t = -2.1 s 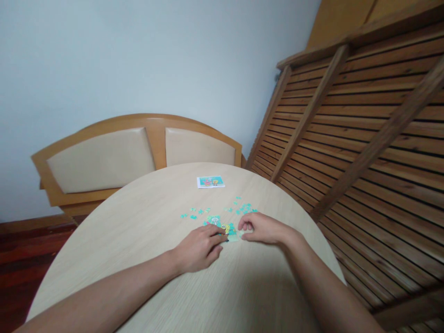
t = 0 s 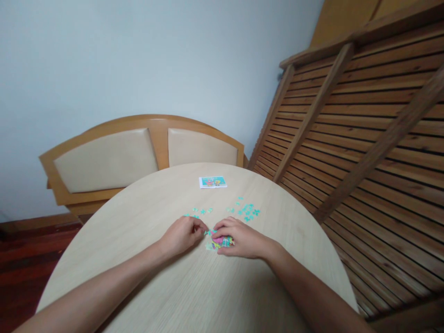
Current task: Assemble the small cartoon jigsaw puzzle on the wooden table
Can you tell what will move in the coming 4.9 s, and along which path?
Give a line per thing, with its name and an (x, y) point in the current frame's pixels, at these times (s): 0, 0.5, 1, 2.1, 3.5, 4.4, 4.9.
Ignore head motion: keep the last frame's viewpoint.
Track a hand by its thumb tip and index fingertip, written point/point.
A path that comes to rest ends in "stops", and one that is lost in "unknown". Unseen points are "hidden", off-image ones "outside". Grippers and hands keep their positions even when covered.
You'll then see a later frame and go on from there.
turquoise puzzle piece: (187, 217) (187, 217) (187, 217) (187, 217) (192, 216) (200, 212) hidden
left hand: (201, 231)/(209, 235) (204, 233)/(201, 237) (207, 235)/(202, 240) (204, 239)/(208, 238) (190, 216)/(193, 218) (203, 217)/(203, 211) (213, 235)/(221, 229)
right hand: (219, 255)/(212, 240) (221, 249)/(215, 238) (220, 249)/(215, 237) (220, 249)/(216, 237) (249, 221)/(247, 220) (259, 212)/(255, 211) (258, 213)/(255, 210)

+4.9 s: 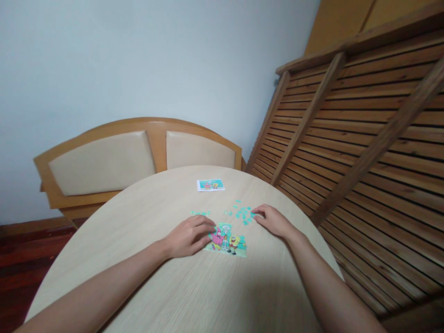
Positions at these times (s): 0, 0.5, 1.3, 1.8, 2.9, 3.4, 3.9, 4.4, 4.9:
turquoise puzzle piece: (253, 216) (256, 219) (254, 218) (257, 219) (251, 224) (242, 236) (243, 237) (233, 229) (211, 231)
left hand: (210, 239)/(218, 232) (209, 254)/(216, 254) (210, 261)/(220, 260) (212, 264)/(219, 262) (215, 268)/(223, 262) (214, 266)/(221, 260) (214, 266)/(222, 260) (215, 252)/(223, 248) (209, 235)/(213, 235)
right hand: (255, 216)/(251, 213) (260, 222)/(256, 218) (258, 219)/(252, 216) (258, 223)/(254, 218) (250, 228)/(252, 224) (245, 239)/(240, 239) (249, 241)/(243, 240) (237, 232)/(231, 230) (213, 238)/(213, 230)

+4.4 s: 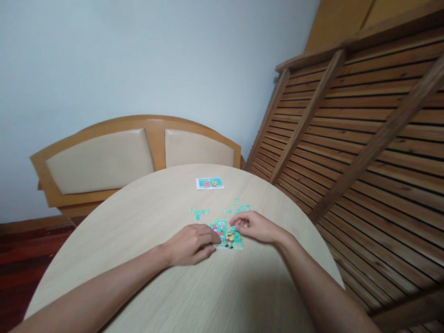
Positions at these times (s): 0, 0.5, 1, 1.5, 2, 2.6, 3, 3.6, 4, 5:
turquoise puzzle piece: (232, 227) (211, 228) (207, 234) (208, 235) (208, 235) hidden hidden hidden hidden hidden
left hand: (214, 249)/(222, 245) (208, 233)/(212, 232) (207, 234)/(207, 236) (205, 234)/(209, 234) (205, 234)/(209, 235) (205, 249)/(215, 247) (208, 250)/(218, 247) (205, 241)/(218, 241) (202, 232)/(210, 232) (208, 249)/(218, 249)
right hand: (236, 230)/(230, 228) (212, 236)/(212, 227) (215, 242)/(212, 236) (215, 242)/(212, 236) (215, 243)/(212, 237) (256, 209)/(254, 210) (244, 220)/(244, 218) (247, 225)/(245, 223) (248, 225)/(244, 222) (247, 229)/(241, 224)

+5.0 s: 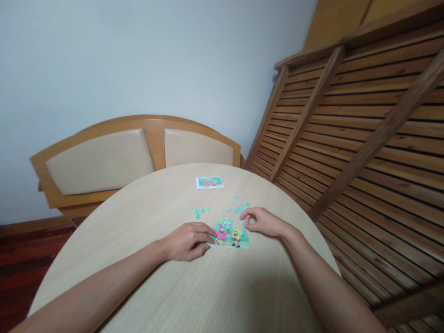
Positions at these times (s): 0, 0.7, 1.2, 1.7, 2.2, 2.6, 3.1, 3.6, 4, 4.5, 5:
turquoise puzzle piece: (243, 223) (211, 227) (210, 232) (211, 232) (212, 232) (213, 231) hidden hidden hidden hidden hidden
turquoise puzzle piece: (250, 209) (250, 209) (250, 209) (250, 209) (250, 209) (250, 209) (251, 210) (251, 216) (253, 217) (250, 221) (242, 221)
left hand: (208, 247)/(218, 246) (209, 228)/(211, 229) (206, 232)/(210, 235) (210, 231)/(211, 235) (212, 233)/(212, 236) (211, 237)/(212, 240) (212, 250)/(220, 246) (211, 240)/(214, 240) stops
right hand: (247, 227)/(241, 222) (213, 231)/(212, 230) (216, 246)/(213, 233) (216, 246)/(213, 235) (215, 246)/(214, 235) (242, 211)/(237, 210) (251, 211)/(249, 209) (252, 217)/(252, 216) (253, 220)/(251, 217) (252, 224)/(248, 221) (241, 225)/(240, 220)

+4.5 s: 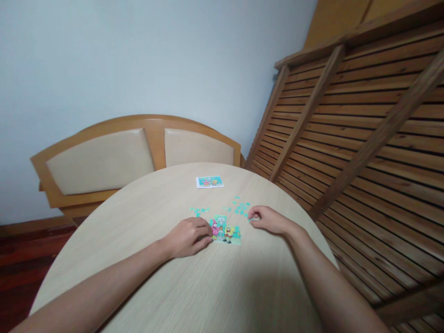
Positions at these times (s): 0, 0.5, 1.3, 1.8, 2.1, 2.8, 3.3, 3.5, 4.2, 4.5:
turquoise puzzle piece: (250, 220) (242, 220) (237, 221) (237, 227) (239, 227) (240, 228) (240, 229) (241, 229) (241, 231) hidden
right hand: (252, 223)/(248, 220) (241, 224)/(240, 220) (236, 224)/(236, 223) (238, 230)/(235, 229) (241, 231)/(238, 231) (243, 232)/(240, 231) (244, 232)/(241, 231) (244, 232)/(242, 231) (248, 215)/(241, 213) (247, 212)/(240, 210)

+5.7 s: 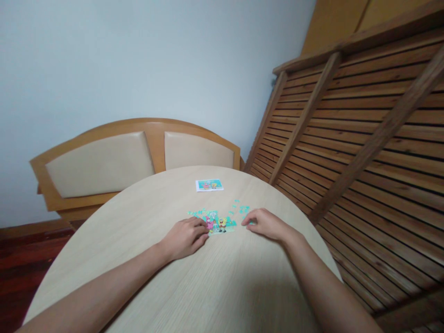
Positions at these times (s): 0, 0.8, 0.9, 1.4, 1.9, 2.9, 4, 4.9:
right hand: (249, 227)/(241, 227) (246, 233)/(237, 227) (245, 234)/(239, 228) (245, 234)/(241, 230) (248, 235)/(242, 233) (247, 235)/(243, 235) (246, 235)/(242, 232) (242, 232)/(237, 228)

